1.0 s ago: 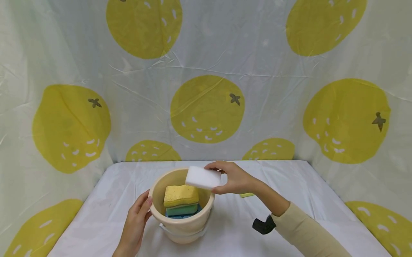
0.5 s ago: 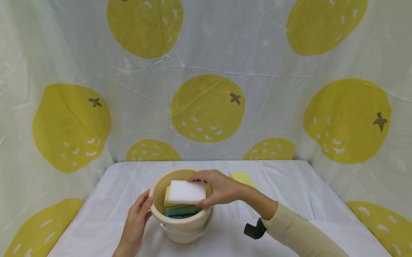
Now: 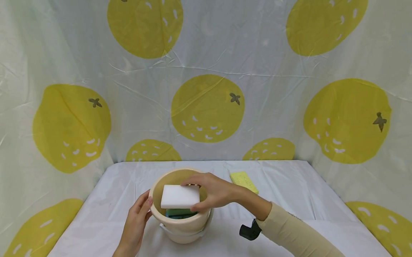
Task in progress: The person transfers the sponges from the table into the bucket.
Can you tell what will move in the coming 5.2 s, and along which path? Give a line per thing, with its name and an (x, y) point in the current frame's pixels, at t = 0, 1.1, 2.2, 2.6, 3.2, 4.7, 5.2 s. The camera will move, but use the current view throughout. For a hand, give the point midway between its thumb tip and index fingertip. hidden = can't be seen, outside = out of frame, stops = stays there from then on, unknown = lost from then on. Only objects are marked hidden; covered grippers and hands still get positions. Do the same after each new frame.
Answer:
right hand: (189, 199) (202, 186) (227, 178) (236, 177) (243, 177) (250, 185) (250, 187)

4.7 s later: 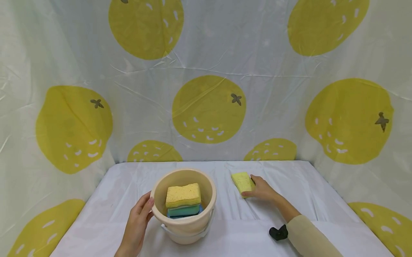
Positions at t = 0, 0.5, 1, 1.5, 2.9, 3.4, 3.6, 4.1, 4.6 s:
pale yellow-green flat sponge: (243, 183) (243, 183) (244, 183) (241, 181) (227, 169) (210, 170) (203, 174) (192, 180) (183, 190)
right hand: (251, 186) (251, 187) (253, 188) (250, 183) (236, 171) (219, 172) (214, 174) (202, 180) (193, 190)

